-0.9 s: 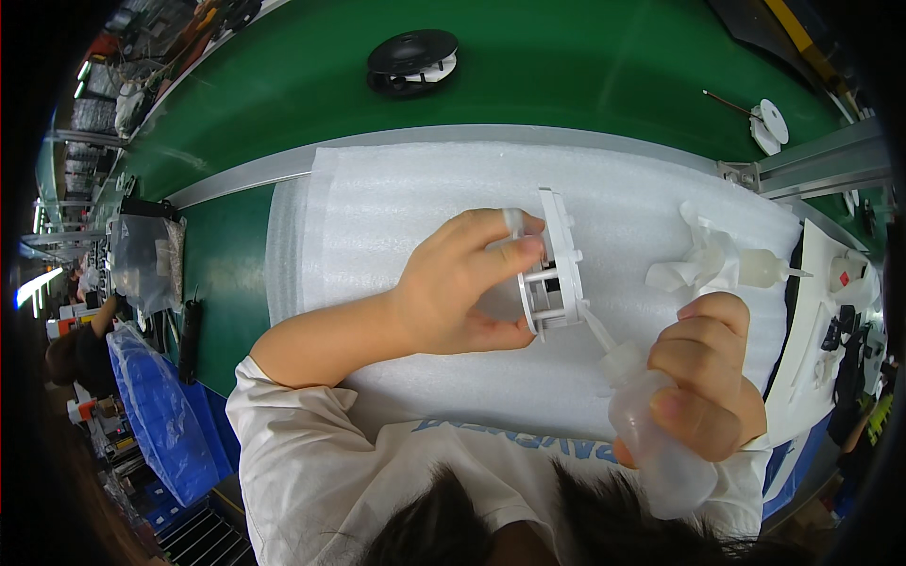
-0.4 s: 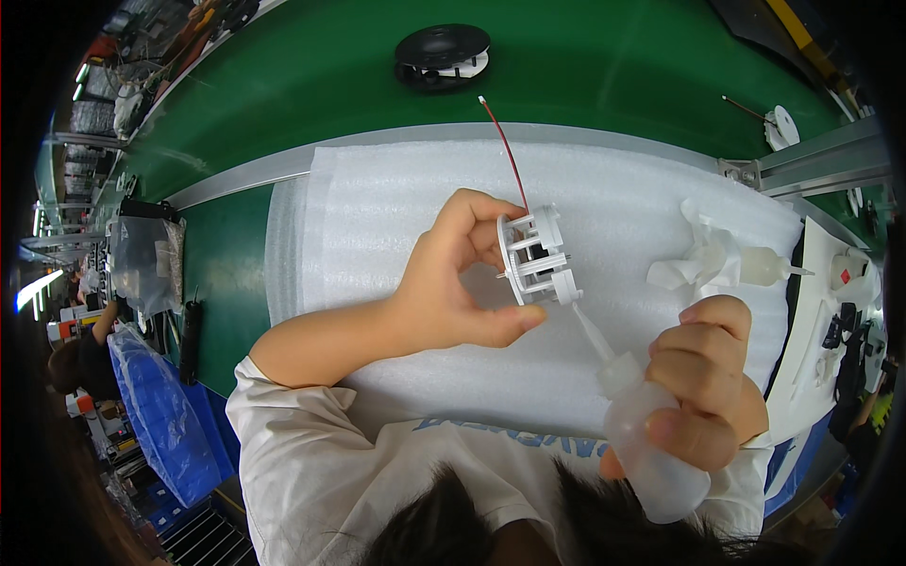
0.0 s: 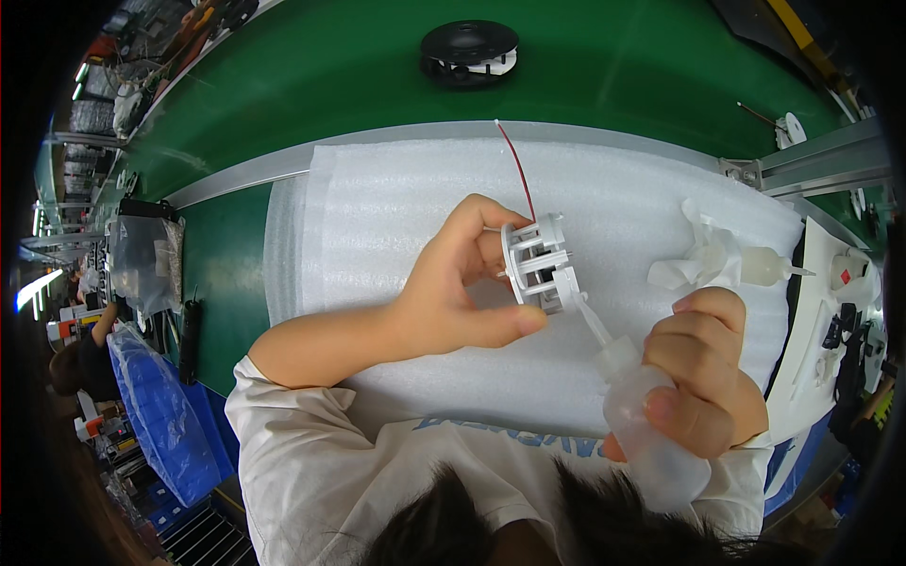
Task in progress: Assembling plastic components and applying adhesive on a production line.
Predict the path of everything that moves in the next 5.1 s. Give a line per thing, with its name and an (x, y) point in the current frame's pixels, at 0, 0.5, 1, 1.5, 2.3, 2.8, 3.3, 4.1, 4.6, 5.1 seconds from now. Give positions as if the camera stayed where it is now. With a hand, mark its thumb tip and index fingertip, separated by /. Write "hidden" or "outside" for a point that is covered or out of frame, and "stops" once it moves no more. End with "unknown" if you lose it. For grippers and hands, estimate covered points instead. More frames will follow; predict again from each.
white plastic assembly with red wire: (539, 265) (522, 255) (510, 234) (401, 116) (363, 46) stops
translucent glue squeeze bottle: (651, 427) (641, 428) (636, 422) (637, 221) (604, 209) (460, 208) (448, 207) (410, 200) (381, 189) (321, 172)
left hand: (537, 333)/(527, 230) (505, 264)/(522, 243) (466, 228)/(546, 238) (380, 141)/(399, 91) (429, 181)/(449, 158) (471, 262)/(494, 203) (462, 250)/(460, 192) (424, 238)/(424, 187) (394, 223)/(394, 177) (334, 194)/(331, 164)
right hand: (597, 444)/(648, 402) (595, 441)/(638, 407) (588, 427)/(632, 400) (685, 190)/(592, 192) (574, 258)/(578, 159) (505, 254)/(464, 220) (397, 418)/(355, 399) (392, 365)/(367, 342) (399, 332)/(387, 305) (340, 209)/(338, 179)

